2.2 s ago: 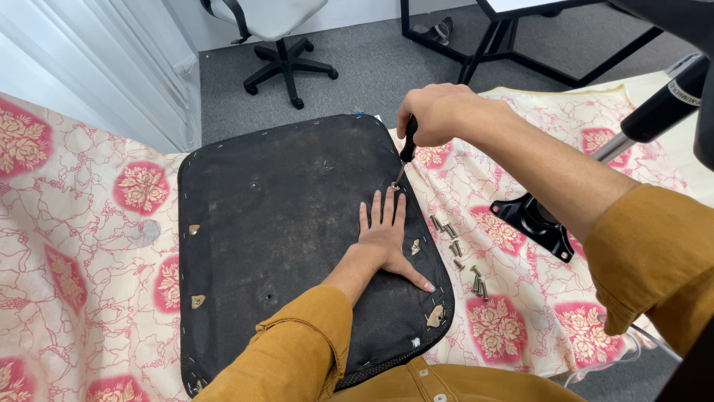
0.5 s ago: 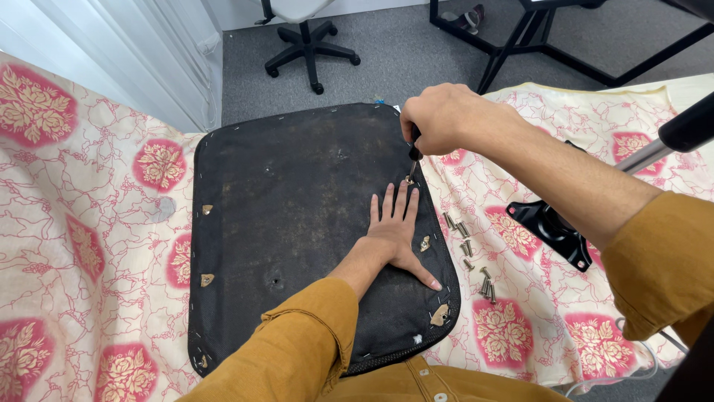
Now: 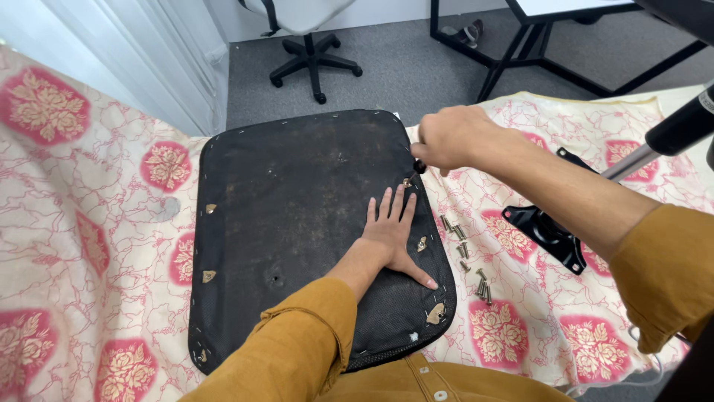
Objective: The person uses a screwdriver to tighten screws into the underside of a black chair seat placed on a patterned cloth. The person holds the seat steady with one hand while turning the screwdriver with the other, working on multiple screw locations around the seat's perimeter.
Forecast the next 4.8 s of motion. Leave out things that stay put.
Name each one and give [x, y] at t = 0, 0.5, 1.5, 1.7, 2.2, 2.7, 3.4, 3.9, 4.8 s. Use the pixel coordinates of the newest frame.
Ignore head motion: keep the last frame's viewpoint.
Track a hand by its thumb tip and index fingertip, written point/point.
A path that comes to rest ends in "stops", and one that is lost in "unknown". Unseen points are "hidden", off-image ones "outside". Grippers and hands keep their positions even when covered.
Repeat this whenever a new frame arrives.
black-handled screwdriver: [419, 165] [433, 184] [385, 221] [372, 230] [357, 220] [308, 216] [178, 243] [153, 246] [174, 272]
black chair seat: [316, 232] [316, 232] [316, 232] [316, 232] [316, 232] [316, 232] [316, 233] [305, 211] [284, 224]
metal screw: [407, 182] [371, 128] stops
metal screw: hidden hidden hidden hidden [460, 243] [458, 243] [415, 213] [402, 159] [312, 250]
left hand: [429, 292]/[410, 194] [414, 250]/[386, 203] [380, 239]/[372, 260] [374, 247]/[365, 268] [363, 233]/[356, 257] [319, 224]/[314, 256] [193, 247]/[205, 267] [169, 243]/[187, 263] [194, 277]/[210, 305]
right hand: [420, 148]/[439, 156] [446, 184]/[447, 172] [412, 198]/[416, 183] [443, 216]/[438, 208] [463, 255]/[467, 244] [459, 241]/[465, 238] [416, 206]/[412, 221] [406, 153]/[394, 166] [306, 245]/[308, 240]

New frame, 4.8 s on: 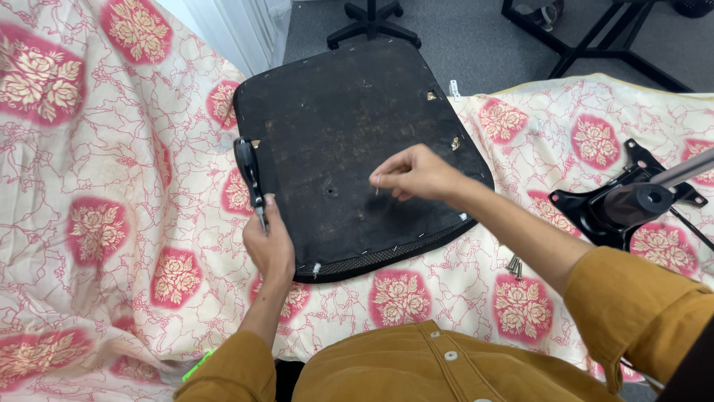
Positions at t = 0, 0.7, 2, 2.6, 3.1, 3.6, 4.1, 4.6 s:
black-handled screwdriver: [254, 190] [259, 231] [245, 254] [250, 252] stops
black chair seat: [357, 159] [359, 164] [326, 162] stops
metal screw: [377, 189] [326, 239] hidden hidden hidden hidden hidden hidden
left hand: [270, 198]/[280, 226] [276, 241]/[279, 264] [268, 259]/[263, 292] [265, 257]/[263, 287] [269, 258]/[262, 289] [268, 256]/[263, 289] [276, 261]/[260, 291] [279, 262]/[264, 291]
right hand: [374, 181]/[373, 181] [329, 233]/[322, 226] [272, 264]/[280, 256] [276, 261]/[291, 252] [286, 263]/[287, 261] [276, 264]/[282, 260] [287, 262]/[285, 258] [294, 266]/[289, 262]

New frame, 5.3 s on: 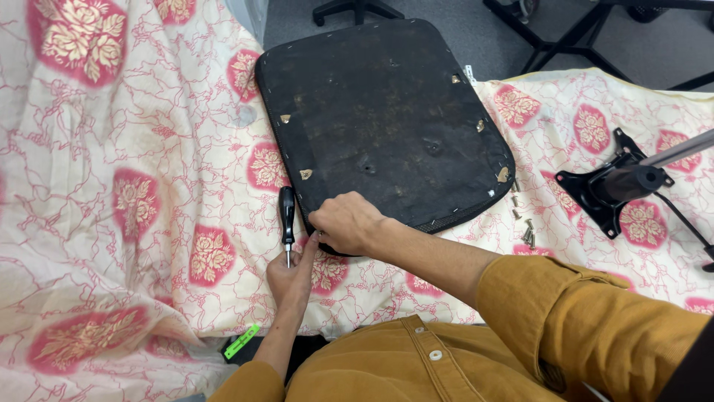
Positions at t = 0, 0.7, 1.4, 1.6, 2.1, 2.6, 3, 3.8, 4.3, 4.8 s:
black-handled screwdriver: [288, 230] [287, 230] [287, 230] [287, 232] [289, 231] [289, 232] [289, 233] [289, 232] [310, 204] [355, 192]
left hand: [315, 239]/[303, 269] [316, 239]/[301, 269] [315, 238]/[300, 269] [315, 239]/[300, 270] [317, 240]/[301, 270] [318, 239]/[303, 272] [316, 242]/[303, 271] [317, 241]/[301, 271] [318, 220]/[306, 253] [336, 236]/[322, 232]
right hand: [316, 241]/[330, 229] [312, 242]/[335, 227] [308, 234]/[346, 235] [316, 243]/[330, 226] [310, 234]/[339, 235] [317, 238]/[331, 233] [312, 240]/[338, 228] [307, 237]/[339, 237] [317, 150]/[321, 144] [363, 176]/[360, 168]

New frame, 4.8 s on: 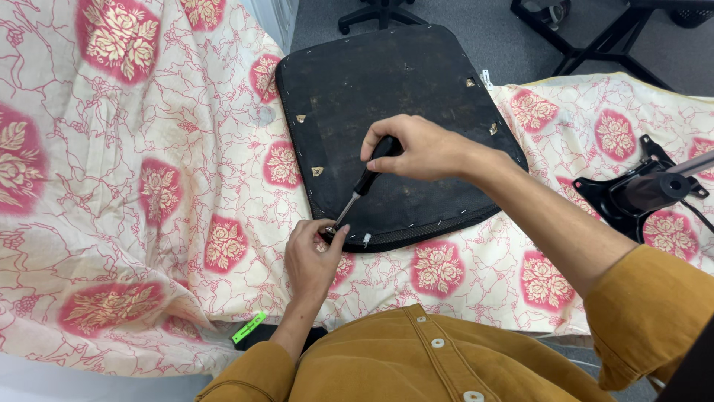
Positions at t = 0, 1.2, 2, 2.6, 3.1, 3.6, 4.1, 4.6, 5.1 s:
black-handled screwdriver: [363, 184] [346, 190] [338, 192] [334, 198] [334, 193] [330, 199] [331, 212] [330, 204] [331, 206]
right hand: [370, 169]/[368, 161] [347, 185]/[349, 169] [334, 188]/[332, 171] [331, 194]/[328, 177] [331, 180]/[329, 169] [335, 197]/[323, 184] [306, 194]/[324, 186] [343, 202]/[320, 194] [315, 209]/[328, 194]

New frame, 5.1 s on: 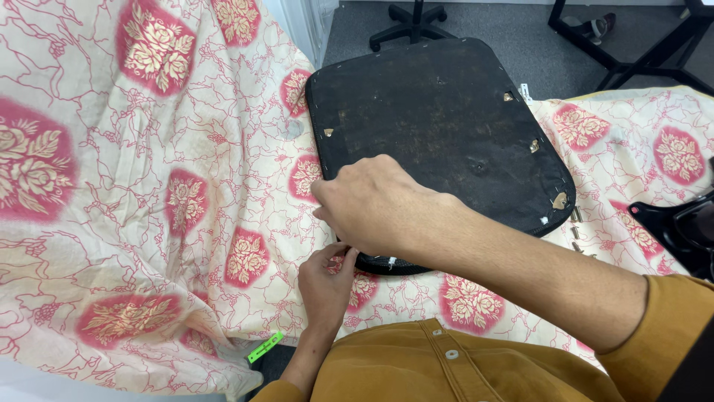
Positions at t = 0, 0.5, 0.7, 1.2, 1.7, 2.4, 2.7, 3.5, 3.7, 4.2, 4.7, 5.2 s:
black-handled screwdriver: [343, 221] [344, 222] [344, 224] [353, 234] [350, 226] [344, 214] [346, 224] [341, 221] [342, 225] [344, 226] [345, 226] [353, 209]
right hand: [326, 223]/[341, 207] [355, 227]/[339, 212] [353, 231]/[341, 215] [339, 218]/[358, 205] [340, 217]/[342, 212] [349, 226]/[333, 211] [346, 208]/[343, 203] [351, 218]/[334, 215] [343, 210]/[334, 206] [318, 222]/[359, 213] [342, 213]/[348, 211] [341, 224]/[342, 205]

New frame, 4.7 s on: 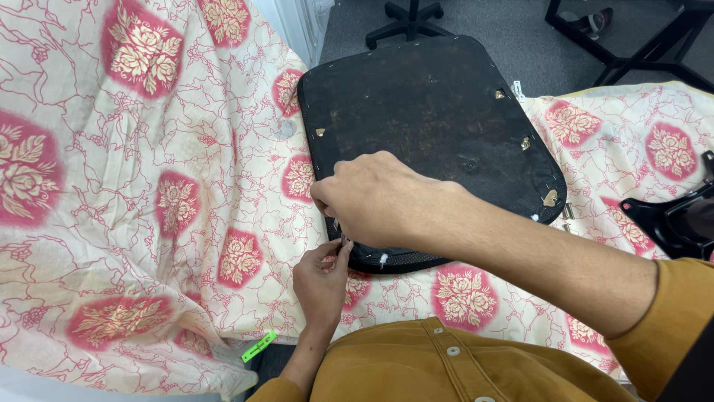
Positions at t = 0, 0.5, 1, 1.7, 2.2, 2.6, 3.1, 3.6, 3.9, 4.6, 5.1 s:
black-handled screwdriver: [337, 226] [344, 208] [343, 223] [335, 216] [339, 228] [342, 238] [339, 228] [341, 228] [344, 228] hidden hidden
right hand: [333, 213]/[339, 211] [332, 224]/[333, 205] [340, 216]/[335, 210] [345, 211]/[330, 204] [321, 212]/[332, 209] [339, 223]/[356, 205] [352, 214]/[349, 207] [305, 184]/[365, 209] [295, 188]/[309, 206] [304, 194]/[291, 192] [338, 222]/[335, 193]

